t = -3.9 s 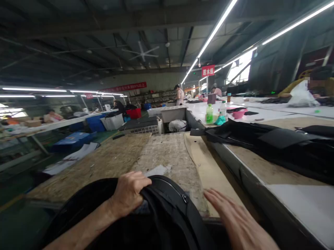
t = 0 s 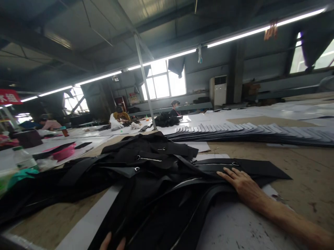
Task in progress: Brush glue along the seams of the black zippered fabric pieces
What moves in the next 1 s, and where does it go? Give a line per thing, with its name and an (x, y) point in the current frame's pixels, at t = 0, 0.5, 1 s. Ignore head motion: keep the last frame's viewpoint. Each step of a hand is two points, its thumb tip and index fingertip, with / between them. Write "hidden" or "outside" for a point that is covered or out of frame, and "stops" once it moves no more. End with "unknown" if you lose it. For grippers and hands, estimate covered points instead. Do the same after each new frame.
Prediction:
pile of black zippered fabric strips: (164, 194) (166, 176) (172, 165)
right hand: (237, 179)/(217, 174) (231, 168)/(217, 163) (235, 158)/(219, 155)

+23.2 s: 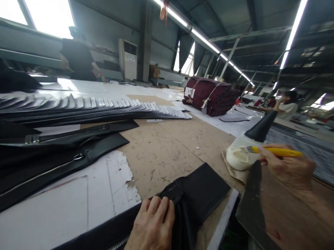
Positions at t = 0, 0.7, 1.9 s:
long black zippered fabric strip: (154, 219) (135, 231) (133, 234)
yellow glue brush: hidden (202, 177) (202, 204)
left hand: (169, 216)/(175, 204) (168, 220)/(170, 214) (168, 224)/(171, 216)

